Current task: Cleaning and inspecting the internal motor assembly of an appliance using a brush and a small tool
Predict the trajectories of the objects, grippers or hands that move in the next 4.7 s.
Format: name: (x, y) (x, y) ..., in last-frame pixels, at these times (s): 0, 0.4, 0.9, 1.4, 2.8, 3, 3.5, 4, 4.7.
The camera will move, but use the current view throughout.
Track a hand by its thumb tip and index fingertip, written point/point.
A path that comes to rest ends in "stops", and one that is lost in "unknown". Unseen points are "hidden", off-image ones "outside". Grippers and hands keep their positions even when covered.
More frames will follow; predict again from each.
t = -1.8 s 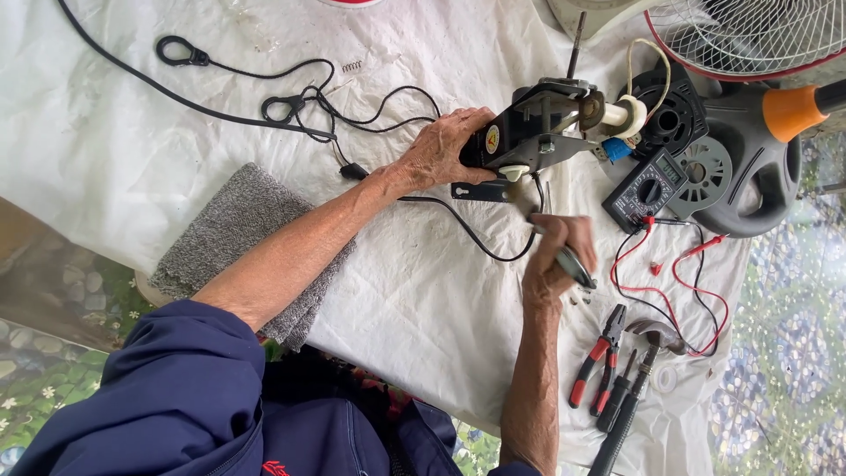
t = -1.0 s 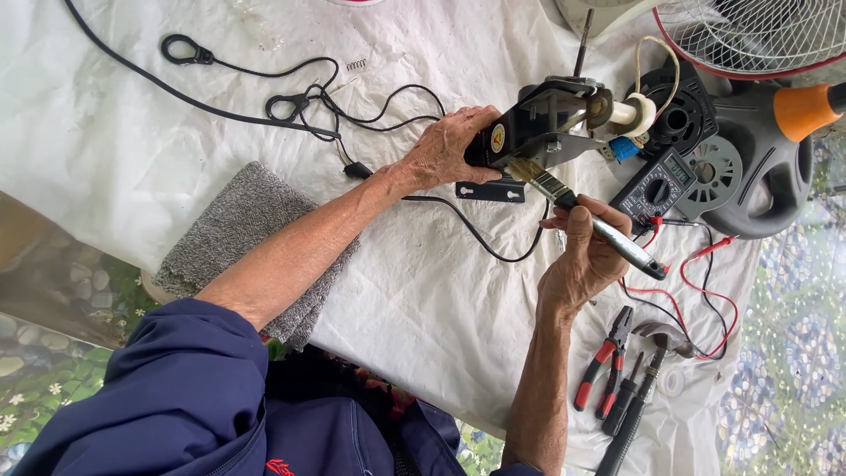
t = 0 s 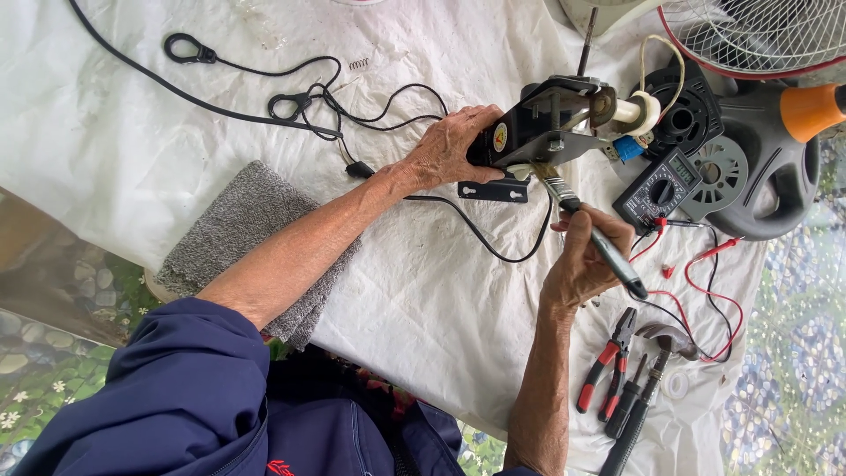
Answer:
paintbrush with gray-green handle: (587, 226) (605, 226) (597, 222) (581, 220) (536, 234) (577, 242) (561, 234) (551, 237) (616, 240)
right hand: (581, 210)/(585, 208) (614, 222)/(611, 214) (600, 205)/(601, 206) (581, 201)/(575, 212) (531, 221)/(530, 220) (578, 240)/(577, 226) (567, 226)/(558, 222) (553, 230)/(543, 222) (619, 244)/(615, 224)

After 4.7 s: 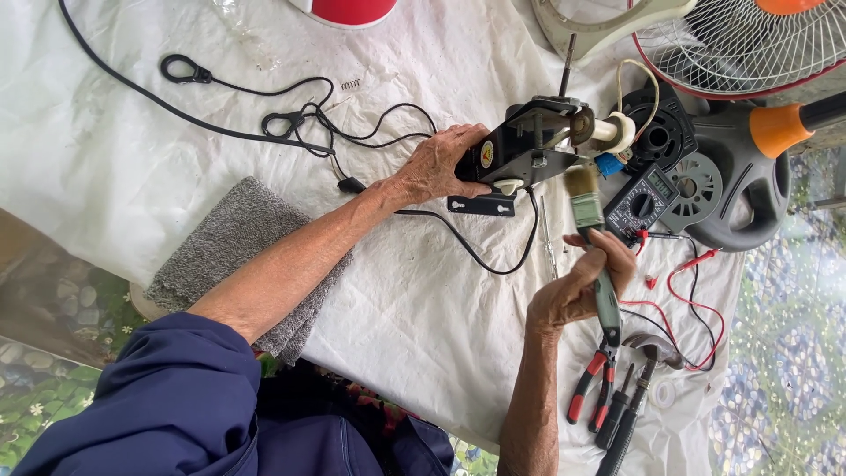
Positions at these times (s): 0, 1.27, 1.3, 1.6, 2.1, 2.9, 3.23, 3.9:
paintbrush with gray-green handle: (596, 251) (596, 226) (595, 226) (669, 198) (708, 123) (668, 49) (656, 41) (687, 63)
right hand: (599, 255)/(596, 236) (594, 215)/(597, 206) (587, 214)/(588, 204) (660, 178)/(660, 174) (706, 89)/(697, 113) outside/(679, 50) outside/(680, 40) (679, 18)/(674, 59)

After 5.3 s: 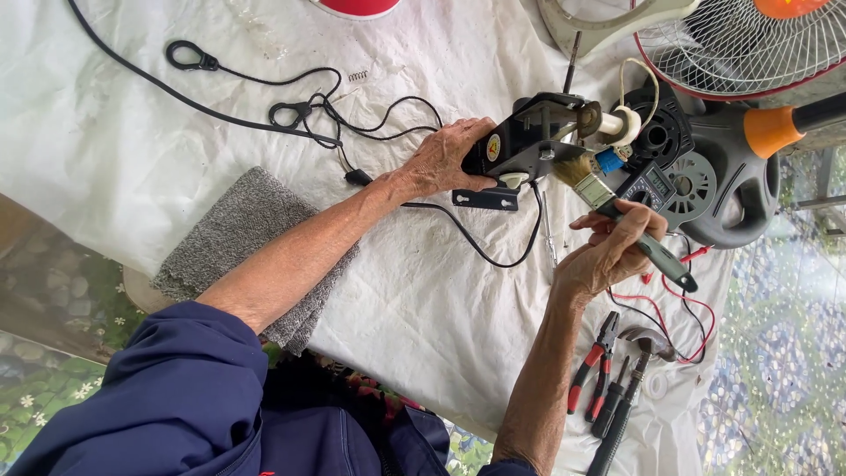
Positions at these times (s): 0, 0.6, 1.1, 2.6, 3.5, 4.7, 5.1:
paintbrush with gray-green handle: (623, 219) (594, 223) (565, 223) (560, 223) (555, 221) stops
right hand: (649, 215)/(619, 206) (610, 207)/(589, 207) (575, 202)/(558, 207) (577, 208)/(553, 211) (569, 208)/(548, 211) stops

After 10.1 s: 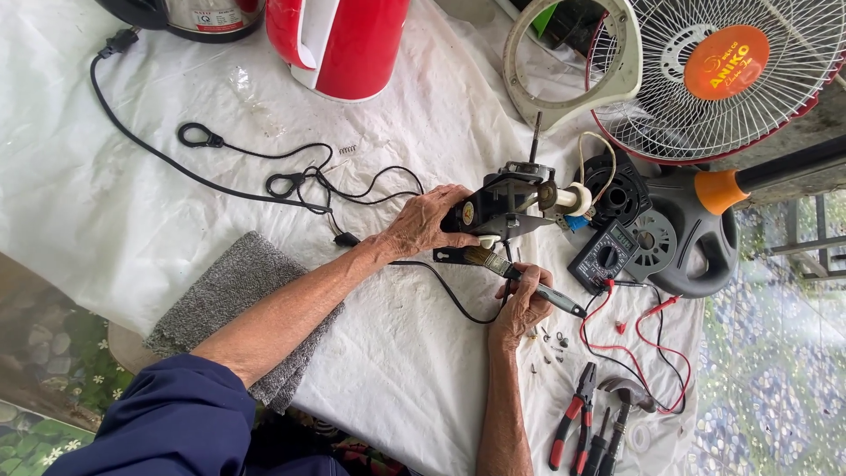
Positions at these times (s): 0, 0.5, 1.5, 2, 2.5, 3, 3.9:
paintbrush with gray-green handle: (524, 279) (523, 279) (551, 276) (500, 295) (482, 272) (471, 264) (471, 264)
black fan mount housing with white knob: (496, 210) (495, 208) (470, 170) (454, 159) (452, 166) (445, 161) (444, 156)
left hand: (479, 242)/(476, 198) (481, 245)/(480, 195) (449, 170)/(467, 165) (436, 155)/(452, 159) (432, 151)/(458, 164) (423, 144)/(450, 152) (432, 146)/(448, 151)
right hand: (537, 266)/(519, 266) (536, 265)/(517, 266) (574, 278)/(550, 267) (508, 288)/(493, 283) (473, 278)/(476, 266) (501, 294)/(471, 257) (649, 319)/(647, 293)

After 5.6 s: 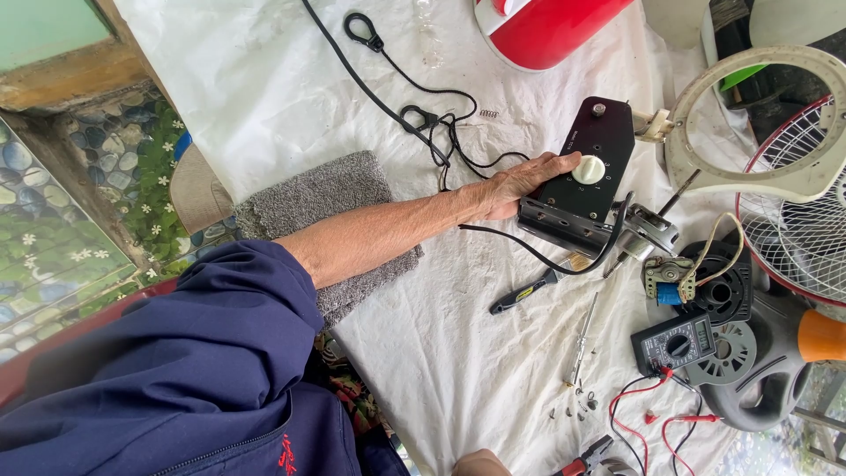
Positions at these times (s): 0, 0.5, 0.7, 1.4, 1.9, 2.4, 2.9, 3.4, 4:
paintbrush with gray-green handle: (537, 283) (537, 283) (537, 283) (536, 295) (596, 308) (607, 302) (548, 278) (544, 277) (580, 295)

